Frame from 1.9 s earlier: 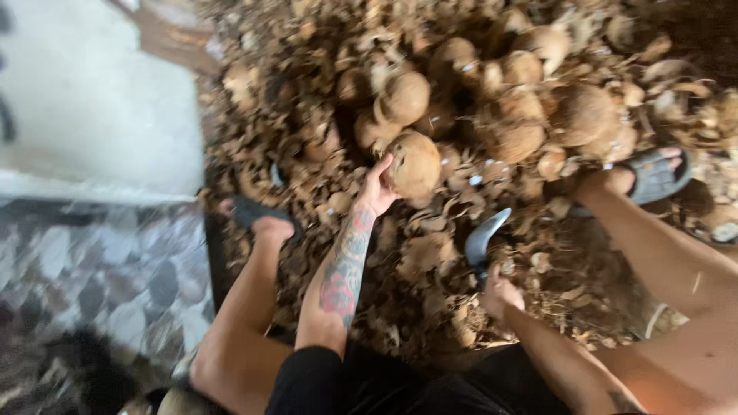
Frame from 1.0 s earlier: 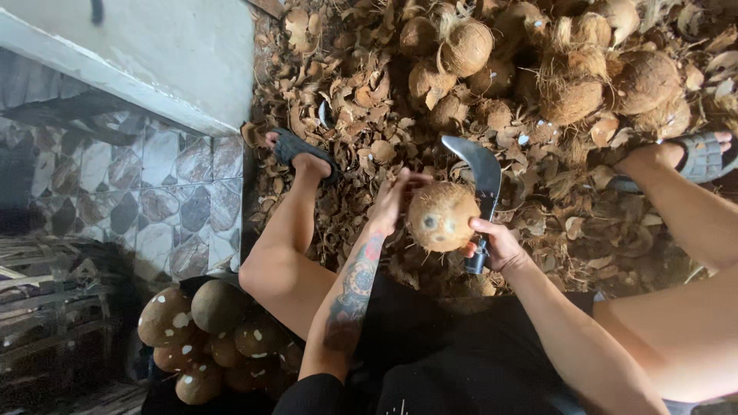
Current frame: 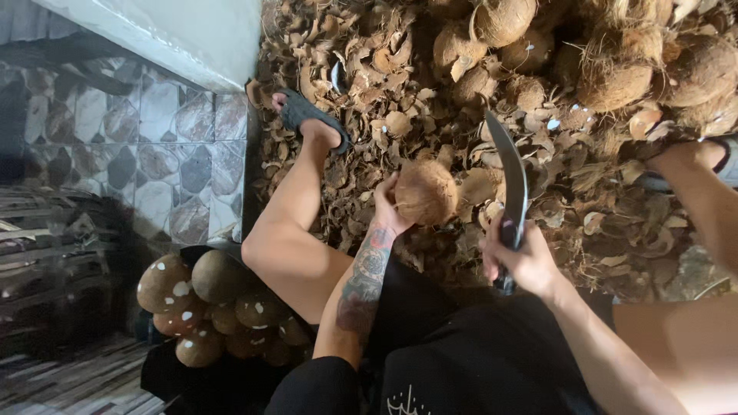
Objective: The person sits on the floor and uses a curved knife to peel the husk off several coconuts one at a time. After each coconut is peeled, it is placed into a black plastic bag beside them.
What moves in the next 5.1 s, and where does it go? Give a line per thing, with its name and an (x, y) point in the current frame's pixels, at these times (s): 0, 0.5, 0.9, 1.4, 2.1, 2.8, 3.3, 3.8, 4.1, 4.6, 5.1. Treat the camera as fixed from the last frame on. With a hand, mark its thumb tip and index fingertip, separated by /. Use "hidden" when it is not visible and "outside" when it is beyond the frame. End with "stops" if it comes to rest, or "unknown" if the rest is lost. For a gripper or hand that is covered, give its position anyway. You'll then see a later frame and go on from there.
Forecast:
curved knife with black handle: (514, 196) (486, 246) (520, 263) (557, 325) (491, 213) (576, 253) (492, 233) (504, 236) (604, 305) (545, 255) (522, 226)
left hand: (398, 184)/(415, 180) (407, 180)/(417, 180) (394, 176)/(412, 174) (417, 179)/(430, 180) (406, 175)/(425, 171) (403, 178)/(427, 179) (418, 182)/(432, 181) (368, 170)/(393, 162) (396, 175)/(417, 171) (400, 177)/(415, 180) (408, 174)/(429, 177)
right hand: (484, 249)/(488, 254) (484, 285)/(491, 302) (475, 288)/(475, 293) (488, 294)/(491, 281) (457, 294)/(466, 299) (500, 313)/(515, 316) (483, 290)/(491, 306) (495, 275)/(503, 296) (487, 282)/(495, 289) (502, 308)/(505, 311) (505, 287)/(516, 291)

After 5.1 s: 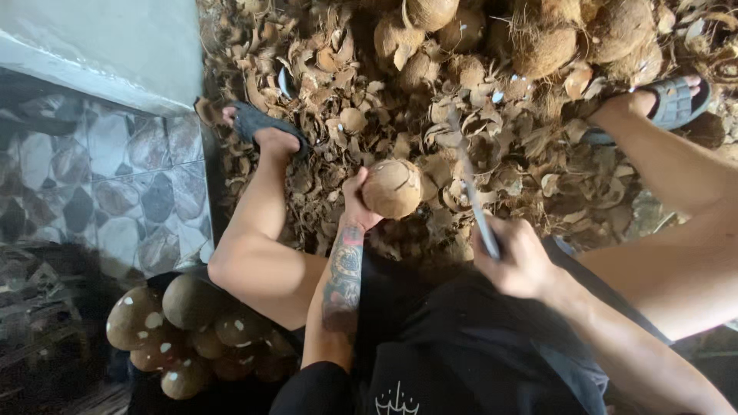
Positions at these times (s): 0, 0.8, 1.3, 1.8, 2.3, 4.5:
curved knife with black handle: (475, 198) (425, 221) (442, 227) (517, 316) (566, 267) (433, 205)
left hand: (365, 169)/(387, 168) (366, 179)/(394, 169) (361, 172)/(383, 170) (368, 169)/(386, 173) (368, 171)/(387, 177) (354, 173)/(371, 166)
right hand: (469, 259)/(481, 261) (448, 281)/(446, 282) (447, 266)/(442, 245) (466, 270)/(463, 275) (463, 283)/(468, 281) (440, 260)/(449, 264)

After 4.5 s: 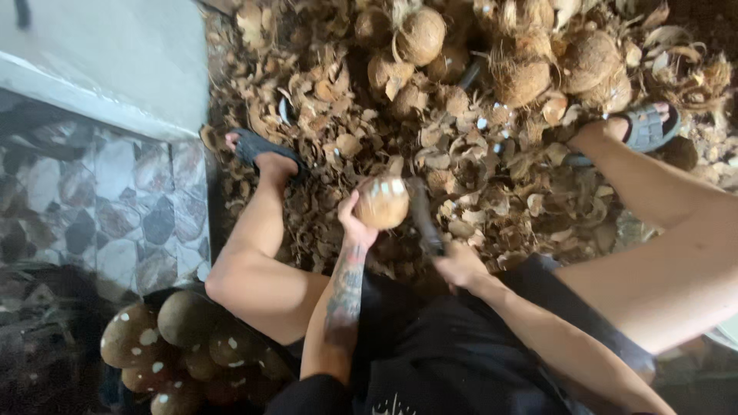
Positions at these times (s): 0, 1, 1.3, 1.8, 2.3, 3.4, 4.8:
curved knife with black handle: (424, 221) (546, 348) (437, 226) (424, 240) (565, 356) (465, 218) (553, 327)
left hand: (350, 192)/(367, 186) (374, 203)/(372, 190) (354, 197)/(373, 193) (366, 212)/(353, 193) (361, 193)/(370, 190) (355, 190)/(381, 190) (374, 191)/(378, 188)
right hand: (431, 274)/(440, 279) (448, 294)/(455, 303) (448, 281)/(464, 299) (447, 277)/(450, 286) (449, 288)/(452, 285) (448, 264)/(453, 271) (439, 295)/(448, 284)

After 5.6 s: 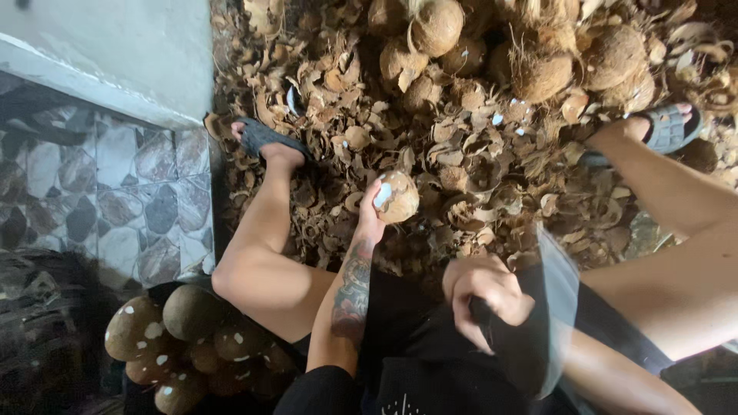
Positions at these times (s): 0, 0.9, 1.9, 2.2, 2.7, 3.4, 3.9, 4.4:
curved knife with black handle: (544, 323) (451, 230) (433, 238) (476, 205) (467, 224) (451, 201) (464, 225) (461, 245)
left hand: (379, 186)/(391, 182) (358, 192)/(382, 185) (363, 190)/(382, 189) (355, 185)/(380, 180) (361, 185)/(386, 180) (356, 181)/(377, 179) (351, 180)/(374, 171) (367, 183)/(384, 181)
right hand: (443, 302)/(461, 315) (461, 283)/(474, 298) (454, 279)/(459, 280) (469, 267)/(477, 275) (465, 266)/(476, 288) (462, 262)/(472, 272) (466, 268)/(474, 285) (459, 269)/(470, 295)

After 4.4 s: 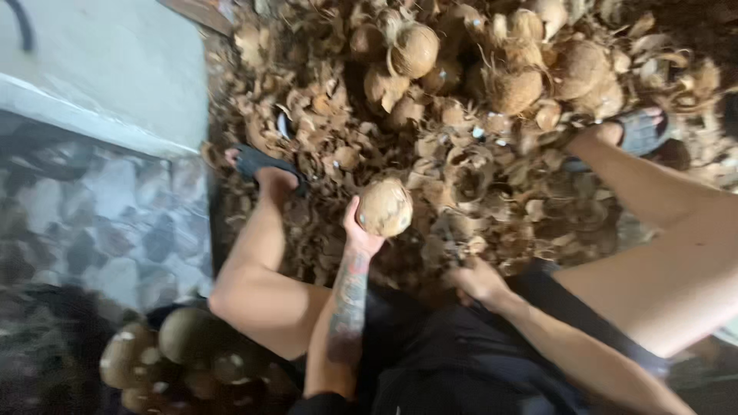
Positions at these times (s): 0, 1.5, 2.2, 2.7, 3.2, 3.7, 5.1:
curved knife with black handle: (452, 251) (499, 212) (494, 296) (445, 225) (420, 228) (473, 312) (479, 328)
right hand: (451, 275)/(464, 300) (451, 283)/(460, 284) (443, 305)/(445, 306) (445, 280)/(457, 288) (436, 286)/(441, 283) (438, 287)/(442, 288) (426, 295)/(442, 286)

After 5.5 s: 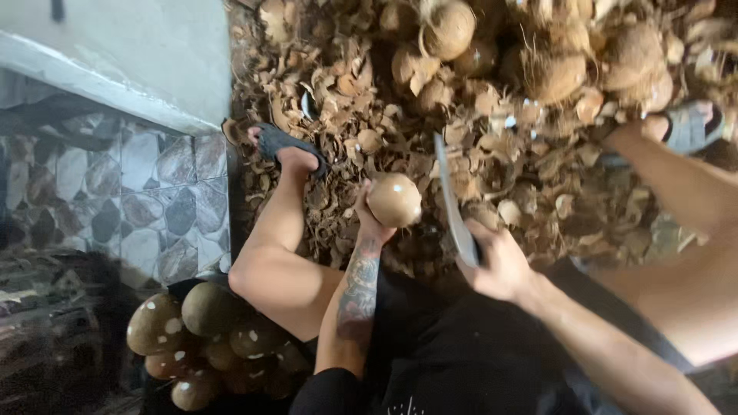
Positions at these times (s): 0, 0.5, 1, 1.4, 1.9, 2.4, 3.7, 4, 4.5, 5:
curved knife with black handle: (453, 212) (452, 208) (445, 215) (452, 219) (459, 218) (456, 220) (424, 232) (443, 231) (436, 239) (432, 242)
left hand: (364, 184)/(392, 177) (366, 181)/(397, 170) (368, 180)/(395, 174) (395, 183)/(404, 187) (374, 179)/(394, 182) (384, 187)/(399, 187) (387, 184)/(402, 187) (376, 177)/(396, 181) stops
right hand: (455, 262)/(464, 257) (460, 266)/(467, 257) (456, 270)/(469, 262) (467, 269)/(476, 266) (464, 262)/(476, 269) (471, 260)/(480, 257) (460, 266)/(457, 250) (461, 270)/(454, 246) (456, 270)/(448, 242) (455, 272)/(443, 242)

